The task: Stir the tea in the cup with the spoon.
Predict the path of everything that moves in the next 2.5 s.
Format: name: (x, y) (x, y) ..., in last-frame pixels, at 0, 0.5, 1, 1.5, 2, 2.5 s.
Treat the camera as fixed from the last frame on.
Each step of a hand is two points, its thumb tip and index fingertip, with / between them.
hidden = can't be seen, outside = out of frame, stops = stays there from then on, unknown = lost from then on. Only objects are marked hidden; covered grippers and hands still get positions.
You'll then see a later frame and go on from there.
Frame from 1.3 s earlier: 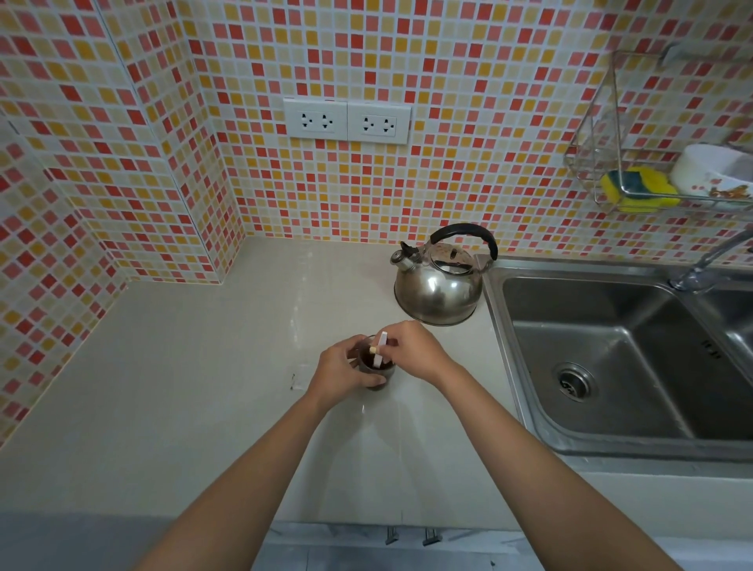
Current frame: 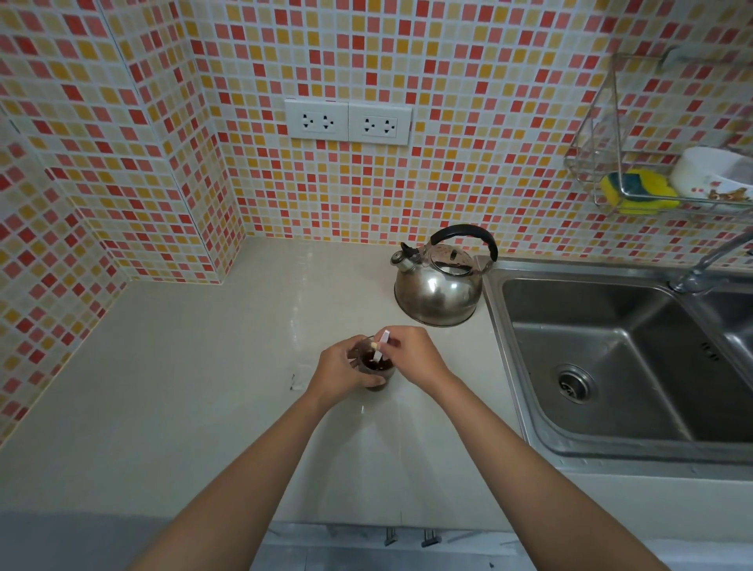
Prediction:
small white spoon: (381, 346) (389, 346) (386, 344) (401, 349) stops
left hand: (383, 384)/(379, 353) (384, 384)/(377, 354) (386, 383)/(378, 352) (384, 385)/(368, 345) (371, 396)/(360, 356) (356, 408)/(342, 362)
right hand: (379, 342)/(375, 351) (388, 341)/(384, 348) (388, 339)/(382, 352) (393, 347)/(396, 352) (389, 352)/(394, 356) (395, 358)/(398, 364)

